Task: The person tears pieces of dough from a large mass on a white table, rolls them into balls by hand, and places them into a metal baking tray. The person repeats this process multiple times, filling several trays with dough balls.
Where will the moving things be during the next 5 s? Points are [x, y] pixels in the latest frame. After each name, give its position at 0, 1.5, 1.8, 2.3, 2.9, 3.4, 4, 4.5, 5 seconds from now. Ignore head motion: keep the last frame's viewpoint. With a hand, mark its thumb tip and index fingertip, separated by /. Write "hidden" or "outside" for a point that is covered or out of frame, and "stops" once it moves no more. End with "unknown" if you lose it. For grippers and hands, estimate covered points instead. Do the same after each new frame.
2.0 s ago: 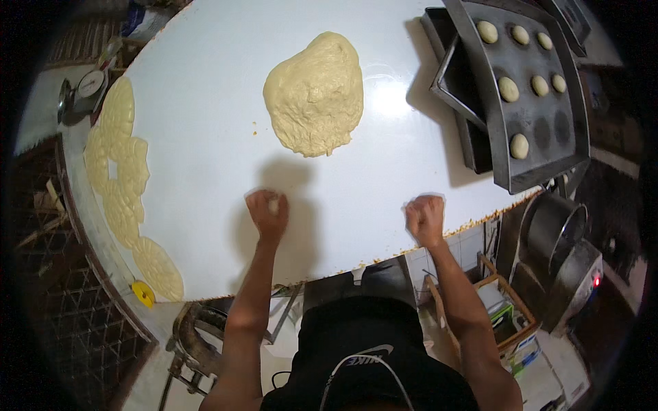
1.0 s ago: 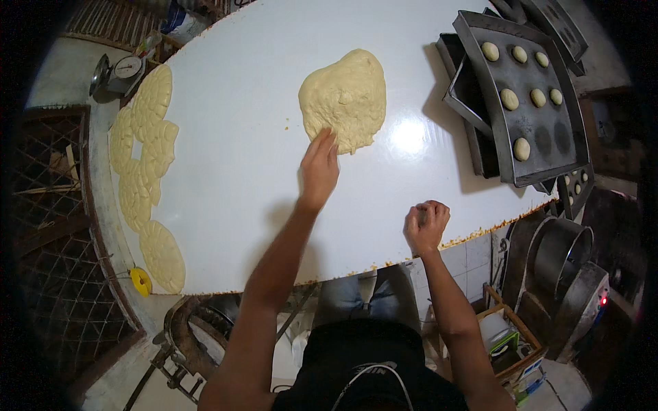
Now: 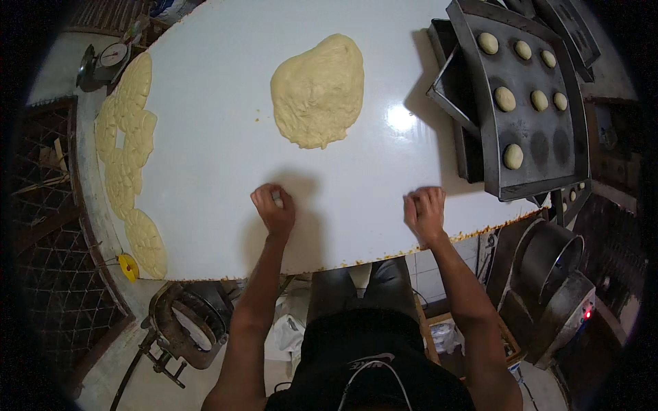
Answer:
metal baking tray: [524, 100] [524, 100] [524, 100] [524, 100] [548, 148] [589, 186] [577, 171] [577, 173] [580, 180]
small dough ball: [277, 198] [290, 208] [308, 239] [490, 149] [593, 182] stops
small dough ball: [421, 207] [406, 196] [370, 229] [493, 142] [542, 177] stops
left hand: [290, 188]/[282, 184] [305, 202]/[295, 194] [316, 237]/[306, 224] [536, 164]/[553, 133] [425, 115]/[396, 66] [379, 229]/[356, 217] [442, 280]/[426, 270] [410, 300]/[392, 294] [396, 276]/[378, 270]
right hand: [408, 199]/[412, 197] [406, 195]/[413, 197] [396, 240]/[396, 226] [550, 153]/[555, 130] [573, 206]/[565, 207] [573, 232]/[568, 234] [546, 201]/[540, 200] [546, 195]/[535, 200] [458, 209]/[457, 194]

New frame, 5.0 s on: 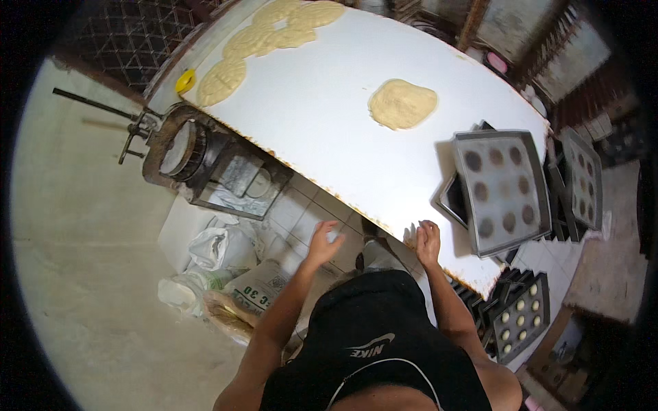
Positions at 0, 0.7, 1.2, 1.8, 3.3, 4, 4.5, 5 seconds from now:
small dough ball: hidden hidden hidden [351, 85] [322, 136] [315, 115] [317, 134] [322, 117]
small dough ball: hidden hidden hidden [346, 85] [372, 169] [390, 187] [376, 180] [395, 173]
left hand: [343, 237]/[335, 223] [275, 127]/[272, 118] [288, 79]/[280, 68] [286, 76]/[279, 66] [329, 147]/[330, 139] [320, 120]/[320, 114] [322, 135]/[322, 128] [330, 123]/[329, 116]
right hand: [418, 230]/[424, 224] [359, 157]/[362, 144] [326, 44]/[332, 45] [356, 86]/[361, 87] [366, 179]/[372, 177] [380, 198]/[384, 197] [367, 189]/[371, 185] [391, 178]/[397, 181]

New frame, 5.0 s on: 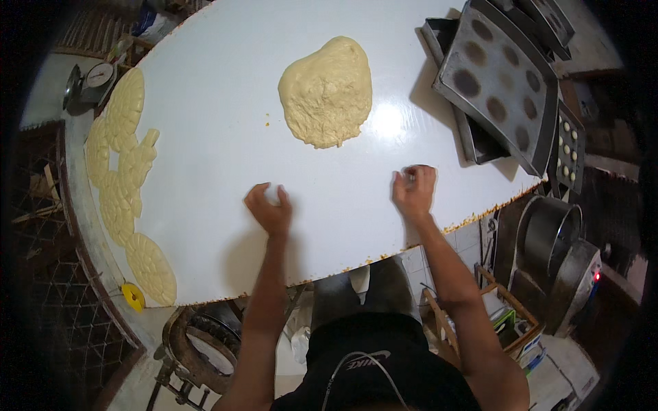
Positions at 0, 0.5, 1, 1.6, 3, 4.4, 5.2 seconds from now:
small dough ball: [271, 202] [278, 224] [299, 228] [313, 238] [465, 81] stops
small dough ball: [411, 181] [411, 219] [388, 213] [381, 225] [500, 114] stops
left hand: [282, 193]/[273, 189] [286, 219]/[280, 215] [306, 219]/[300, 214] [315, 232]/[301, 222] [213, 214]/[197, 209] [180, 220]/[167, 217] [199, 198]/[175, 188]
right hand: [399, 175]/[408, 174] [398, 212]/[404, 212] [378, 200]/[383, 202] [372, 238]/[373, 227] [375, 115]/[394, 93] [170, 125]/[175, 115] [293, 126]/[299, 118]

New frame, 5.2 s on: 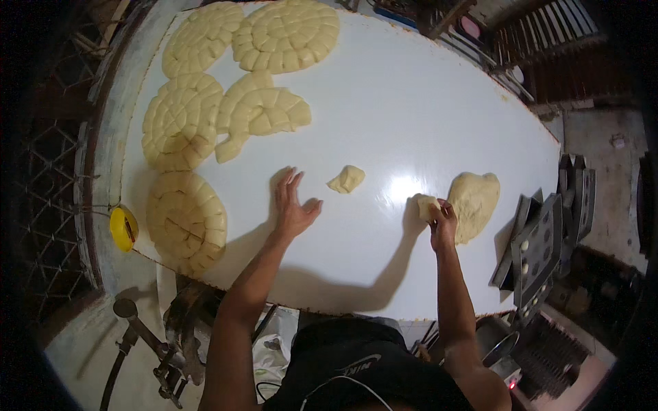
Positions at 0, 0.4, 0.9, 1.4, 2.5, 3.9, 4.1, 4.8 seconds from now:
small dough ball: [347, 179] [376, 212] [376, 282] [387, 240] [369, 237] [386, 245] [385, 228] [462, 246]
small dough ball: [428, 209] [479, 292] [431, 290] [448, 276] [456, 289] [450, 280] [460, 269] [498, 283]
left hand: [317, 200]/[302, 173] [366, 217]/[374, 199] [373, 278]/[377, 272] [388, 231]/[385, 227] [368, 232]/[366, 227] [392, 226]/[390, 220] [389, 222]/[388, 215] [460, 254]/[461, 238]
right hand: [434, 206]/[436, 201] [485, 293]/[483, 280] [420, 291]/[425, 289] [443, 268]/[447, 270] [447, 286]/[452, 286] [446, 272]/[450, 274] [457, 265]/[461, 268] [492, 288]/[500, 276]

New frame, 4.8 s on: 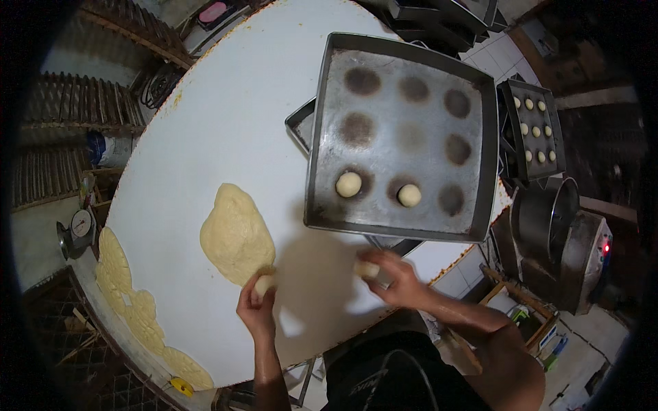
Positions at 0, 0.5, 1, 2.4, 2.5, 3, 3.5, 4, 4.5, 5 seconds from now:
small dough ball: [264, 285] [359, 125] stops
small dough ball: [367, 269] [414, 140] stops
small dough ball: hidden hidden hidden hidden hidden hidden [222, 293] [261, 349] [256, 311] [251, 317]
small dough ball: hidden hidden hidden [140, 291] [138, 288] [140, 264] [208, 280] [301, 367] [349, 284] [358, 303]
left hand: [272, 291]/[258, 276] [351, 180]/[329, 146] [215, 340]/[209, 344] [207, 338]/[193, 339] [205, 338]/[190, 339] [207, 338]/[193, 339] [203, 340]/[186, 343] [242, 349]/[239, 341] [262, 307]/[248, 304] [257, 308]/[250, 307]
right hand: [367, 278]/[362, 258] [383, 79]/[384, 65] [489, 299]/[492, 292] [141, 299]/[134, 286] [139, 296]/[131, 282] [136, 271]/[136, 262] [213, 294]/[205, 270] [305, 372]/[296, 362] [342, 284]/[349, 276] [348, 291]/[352, 289]

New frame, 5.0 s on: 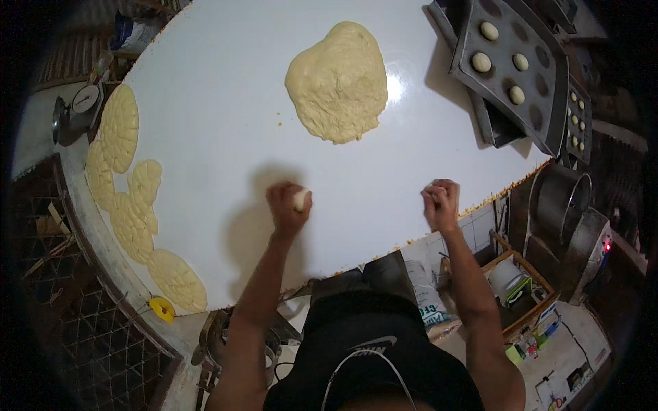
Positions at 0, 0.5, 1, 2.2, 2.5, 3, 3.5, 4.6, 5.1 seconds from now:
small dough ball: [300, 200] [308, 189] [269, 185] [272, 182] [273, 187] [301, 204] [295, 183] [533, 81] [535, 83]
small dough ball: [436, 198] [433, 172] [453, 169] [450, 184] [441, 184] [421, 190] [421, 162] [540, 117] [540, 117]
left hand: [310, 190]/[303, 186] [305, 177]/[298, 171] [283, 181]/[272, 178] [287, 178]/[277, 176] [291, 180]/[282, 179] [305, 189]/[298, 185] [301, 179]/[293, 177] [539, 91]/[549, 67] [340, 177]/[322, 158]
right hand: [426, 183]/[433, 180] [431, 163]/[436, 165] [436, 169]/[441, 169] [435, 174]/[441, 175] [426, 178]/[437, 179] [414, 172]/[422, 175] [414, 156]/[422, 158] [529, 143]/[544, 129] [446, 201]/[453, 179]

